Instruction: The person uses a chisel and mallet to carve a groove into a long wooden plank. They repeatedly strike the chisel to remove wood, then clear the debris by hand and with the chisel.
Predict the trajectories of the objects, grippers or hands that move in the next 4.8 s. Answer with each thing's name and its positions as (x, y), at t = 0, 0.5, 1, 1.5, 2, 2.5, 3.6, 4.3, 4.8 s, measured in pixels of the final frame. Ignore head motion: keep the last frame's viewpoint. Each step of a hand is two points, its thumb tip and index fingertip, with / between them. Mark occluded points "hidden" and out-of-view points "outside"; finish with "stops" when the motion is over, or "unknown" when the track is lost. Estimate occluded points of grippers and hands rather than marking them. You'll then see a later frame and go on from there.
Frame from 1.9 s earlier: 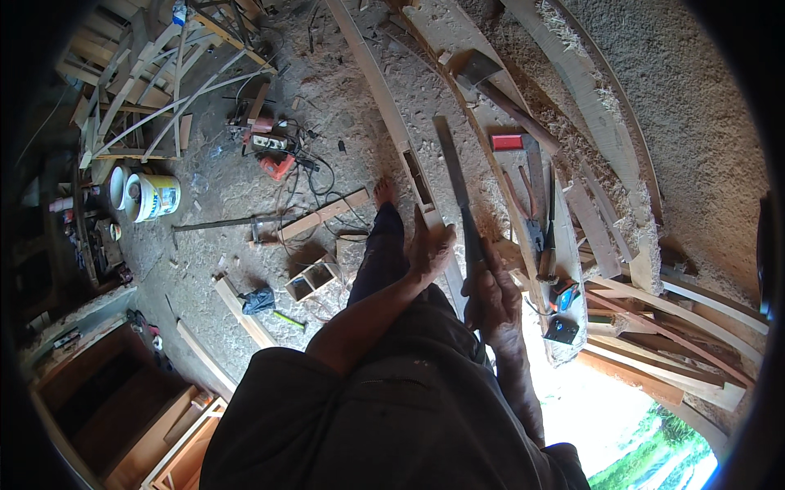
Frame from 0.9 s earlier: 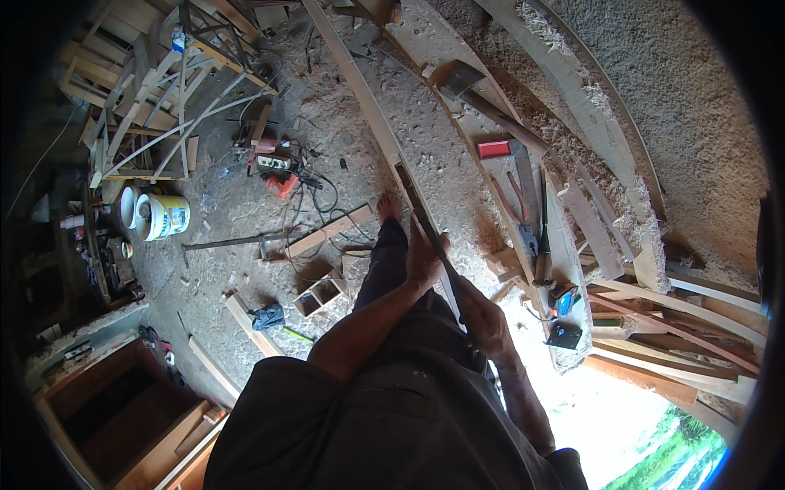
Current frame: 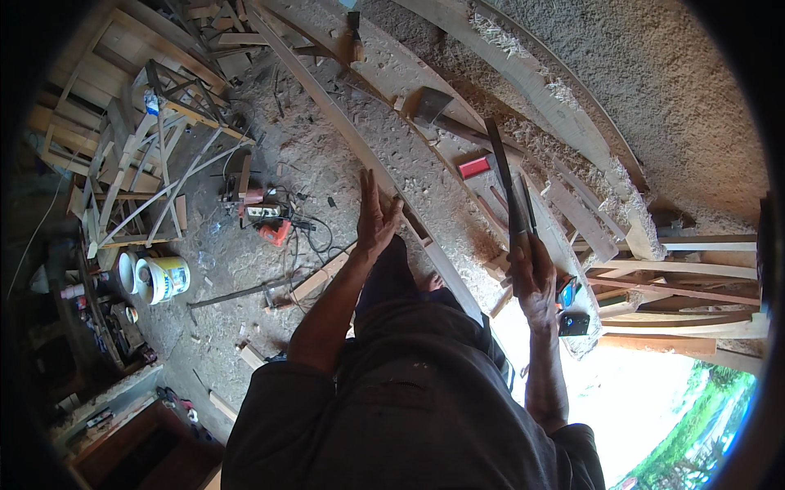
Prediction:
long wooden-handled chisel: (512, 198) (416, 82) (385, 60) stops
black mortise lock with metal faceplate: (573, 323) (573, 323) (573, 323) (573, 323) (572, 331) (494, 226) (435, 203) stops
long wooden door panel with mortise: (413, 223) (424, 215) (422, 194) (428, 209) stops
left hand: (403, 203)/(380, 174) (414, 211)/(416, 169) (407, 195)/(416, 171) (396, 186)/(412, 157) (390, 182)/(408, 146) (408, 188)/(430, 160) (416, 191)/(430, 183) (420, 185)/(427, 177) (418, 183)/(426, 178)
right hand: (517, 247)/(517, 235) (422, 119)/(429, 89) (379, 102)/(377, 75) (573, 294)/(586, 297) (561, 335)/(567, 333) (497, 234)/(495, 237) (451, 203)/(425, 202) (460, 227)/(462, 232) (455, 228)/(457, 230)

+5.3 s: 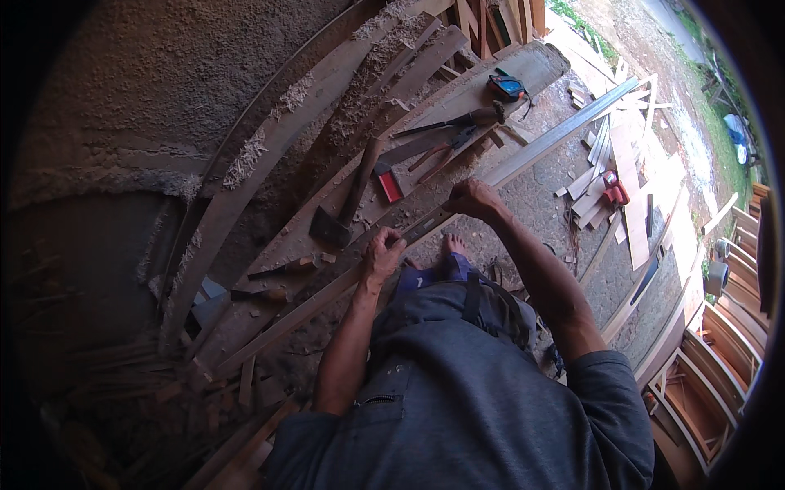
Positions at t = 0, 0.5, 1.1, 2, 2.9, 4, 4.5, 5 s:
right hand: (446, 208)/(454, 203) (446, 208)/(459, 203) (443, 208)/(457, 212) (436, 207)/(447, 209) (441, 203)/(443, 195) (443, 209)/(444, 204) (440, 210)/(439, 206) (441, 208)/(436, 201)

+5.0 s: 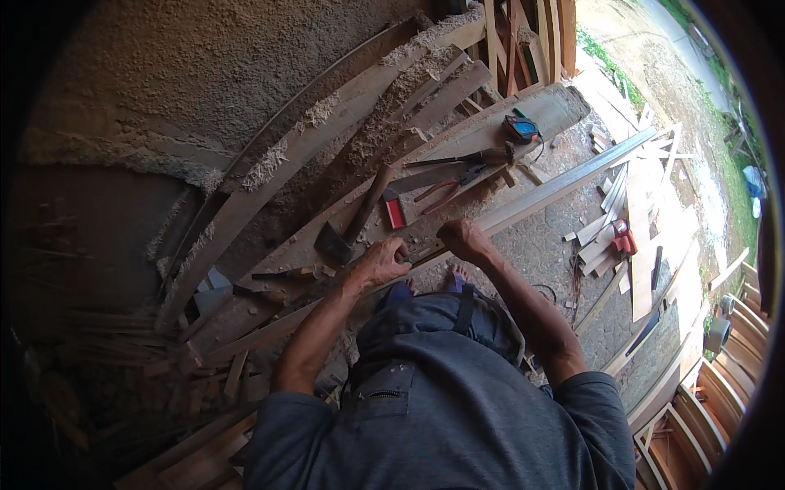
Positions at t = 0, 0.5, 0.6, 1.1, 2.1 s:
black mortise lock with metal faceplate: (424, 252) (512, 135) (556, 108) (558, 113) (563, 141)
left hand: (408, 266)/(401, 255) (388, 249)/(372, 230) (389, 283)/(372, 260) (379, 293)/(372, 266) (388, 324)/(418, 315)
right hand: (442, 240)/(438, 233) (542, 153)/(539, 153) (567, 129)/(565, 131) (540, 141)/(549, 132) (359, 405)/(356, 400)

